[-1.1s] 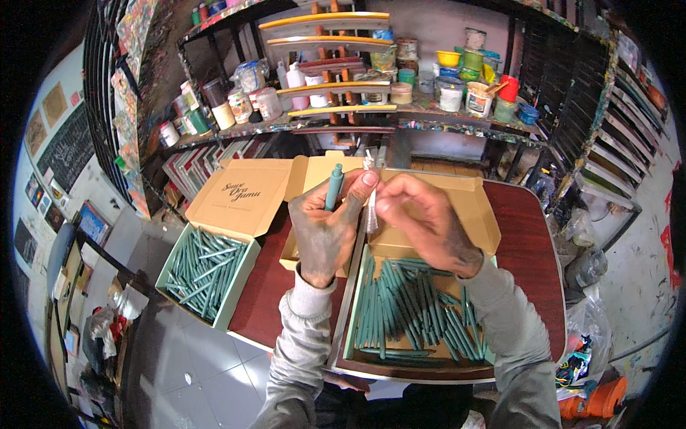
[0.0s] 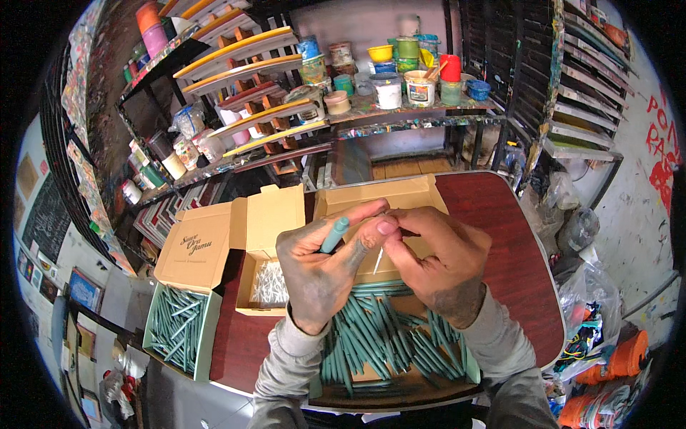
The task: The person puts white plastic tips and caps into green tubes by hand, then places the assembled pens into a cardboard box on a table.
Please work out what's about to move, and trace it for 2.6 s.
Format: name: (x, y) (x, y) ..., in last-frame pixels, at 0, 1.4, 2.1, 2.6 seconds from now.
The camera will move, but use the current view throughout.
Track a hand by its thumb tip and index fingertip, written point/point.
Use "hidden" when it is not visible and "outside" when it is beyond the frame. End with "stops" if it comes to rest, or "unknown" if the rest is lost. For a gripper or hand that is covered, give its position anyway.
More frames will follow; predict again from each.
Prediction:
green pen: (334, 236) (326, 263) (333, 259) (339, 260)
clear plastic pen sleeve: (381, 252) hidden (370, 282) (373, 284)
left hand: (387, 229)/(376, 202) (378, 234)/(368, 219) (365, 252)/(362, 241) (367, 255)/(363, 241)
right hand: (387, 232)/(397, 220) (401, 230)/(396, 200) (397, 245)/(386, 234) (397, 255)/(386, 238)

